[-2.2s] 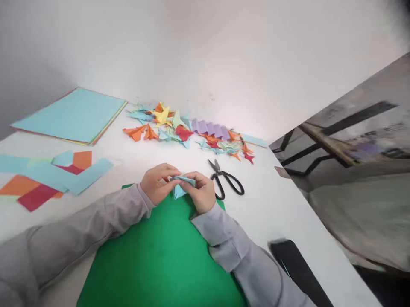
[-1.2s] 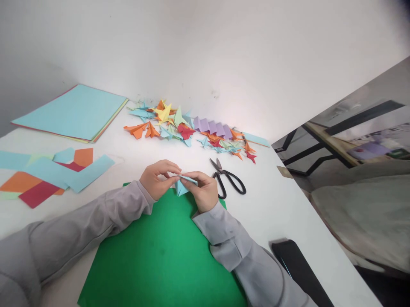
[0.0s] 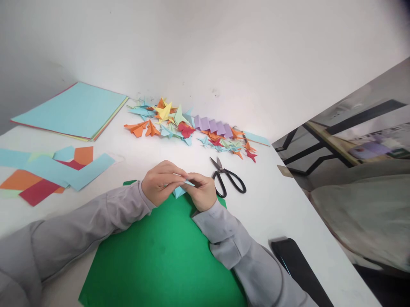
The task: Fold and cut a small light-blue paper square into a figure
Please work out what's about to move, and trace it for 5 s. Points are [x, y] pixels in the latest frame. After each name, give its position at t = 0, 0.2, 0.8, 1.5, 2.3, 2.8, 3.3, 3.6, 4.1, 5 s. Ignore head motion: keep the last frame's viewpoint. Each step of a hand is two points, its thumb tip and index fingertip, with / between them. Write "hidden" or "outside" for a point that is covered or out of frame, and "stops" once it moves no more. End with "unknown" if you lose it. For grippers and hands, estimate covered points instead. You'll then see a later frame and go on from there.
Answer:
small folded light-blue origami paper: [181, 188] [180, 191] [182, 188] [184, 185] [183, 185] [184, 184] [179, 176] [180, 173] [179, 171] [176, 180]
left hand: [183, 181]/[190, 184] [184, 184]/[191, 187] [186, 189]/[194, 193] [180, 175]/[181, 176] [179, 178]/[183, 176] [180, 178]/[181, 171] [176, 170]/[175, 164] [179, 169]/[175, 165] [181, 171]/[173, 166] [184, 177]/[179, 172]
right hand: [178, 182]/[179, 178] [178, 184]/[177, 180] [178, 187]/[176, 189] [182, 177]/[182, 180] [193, 170]/[181, 175] [194, 169]/[182, 171] [202, 167]/[186, 165] [188, 171]/[183, 169] [185, 173]/[180, 172] [181, 177]/[181, 176]

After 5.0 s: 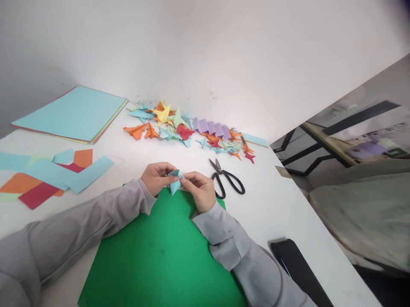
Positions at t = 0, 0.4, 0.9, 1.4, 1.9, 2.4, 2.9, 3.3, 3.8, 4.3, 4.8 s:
small folded light-blue origami paper: [176, 182] [180, 184] [181, 186] [182, 189] [182, 189] [180, 188] [180, 187] [179, 190] [179, 184] [176, 179] [175, 177]
left hand: [183, 179]/[178, 174] [183, 180]/[185, 178] [183, 179]/[184, 178] [180, 181]/[183, 178] [176, 174]/[177, 172] [182, 178]/[178, 179] [179, 168]/[177, 178] [181, 178]/[177, 181] [179, 166]/[177, 173] [175, 165]/[174, 171] [178, 171]/[177, 172]
right hand: [180, 179]/[180, 178] [181, 180]/[182, 179] [181, 179]/[182, 177] [180, 181]/[182, 181] [179, 180]/[182, 180] [178, 181]/[181, 181] [177, 182]/[181, 182] [178, 181]/[179, 184] [180, 179]/[180, 180] [181, 176]/[181, 172] [187, 172]/[187, 175]

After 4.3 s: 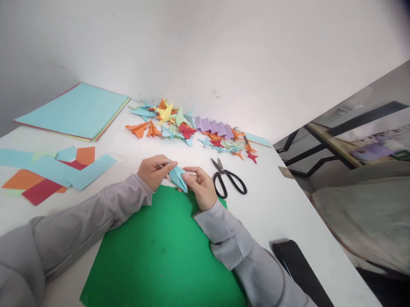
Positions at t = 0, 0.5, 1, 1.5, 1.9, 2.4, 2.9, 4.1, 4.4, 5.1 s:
left hand: [177, 163]/[176, 170] [180, 170]/[178, 170] [180, 173]/[181, 174] [176, 166]/[176, 167] [183, 173]/[183, 174] [184, 175]/[181, 175] [185, 179]/[180, 169] [181, 167]/[181, 170] [180, 174]/[185, 172] [178, 172]/[182, 166]
right hand: [182, 175]/[183, 171] [189, 171]/[189, 174] [179, 178]/[181, 187] [181, 175]/[180, 190] [179, 177]/[182, 190] [178, 179]/[179, 188] [177, 179]/[181, 186] [179, 180]/[182, 174] [180, 177]/[183, 177] [180, 179]/[185, 169]

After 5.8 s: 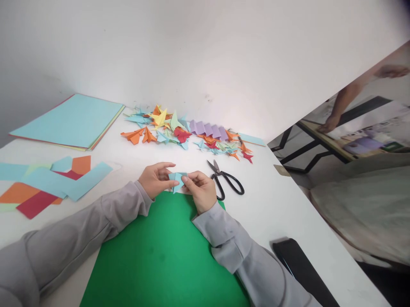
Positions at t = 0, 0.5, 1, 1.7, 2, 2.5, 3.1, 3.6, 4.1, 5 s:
small folded light-blue origami paper: [178, 181] [181, 184] [180, 188] [181, 176] [179, 178] [182, 175] [183, 188] [183, 189] [181, 190] [181, 179]
left hand: [181, 185]/[177, 167] [181, 196]/[182, 172] [180, 200]/[186, 176] [180, 188]/[178, 164] [181, 192]/[181, 166] [183, 188]/[181, 169] [182, 201]/[186, 177] [186, 191]/[186, 179] [183, 194]/[186, 172] [183, 193]/[181, 167]
right hand: [181, 177]/[183, 179] [174, 184]/[178, 187] [178, 180]/[181, 188] [175, 182]/[178, 187] [183, 175]/[181, 191] [188, 172]/[183, 187] [184, 176]/[184, 190] [177, 183]/[182, 190] [177, 181]/[182, 191] [185, 176]/[184, 191]

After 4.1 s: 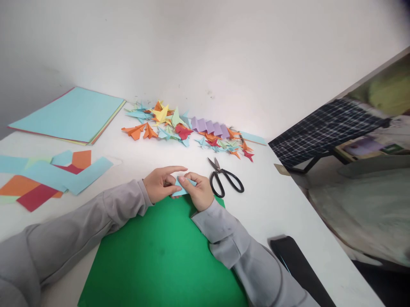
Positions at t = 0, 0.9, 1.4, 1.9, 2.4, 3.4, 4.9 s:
small folded light-blue origami paper: [181, 187] [181, 176] [183, 174] [182, 175] [185, 184] [186, 178] [179, 179]
left hand: [183, 191]/[187, 169] [183, 189]/[182, 164] [183, 187]/[182, 165] [182, 189]/[183, 165] [184, 195]/[187, 171] [180, 184]/[183, 166] [182, 178]/[180, 170]
right hand: [178, 177]/[182, 187] [185, 172]/[184, 188] [176, 181]/[179, 184] [186, 171]/[182, 187] [179, 177]/[184, 184] [191, 168]/[189, 176] [182, 179]/[184, 172]

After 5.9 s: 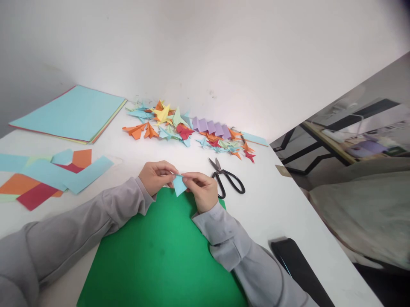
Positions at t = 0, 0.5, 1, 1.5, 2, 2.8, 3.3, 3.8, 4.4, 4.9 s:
small folded light-blue origami paper: [179, 184] [178, 185] [178, 179] [181, 178] [182, 179] [182, 179] [181, 174] [179, 172] [181, 177] [181, 178]
right hand: [183, 178]/[181, 175] [182, 178]/[181, 175] [183, 176]/[182, 170] [189, 173]/[185, 169] [189, 173]/[185, 169] [188, 174]/[184, 170] [179, 183]/[181, 169] [184, 175]/[183, 176] [180, 181]/[183, 166] [183, 179]/[184, 174]

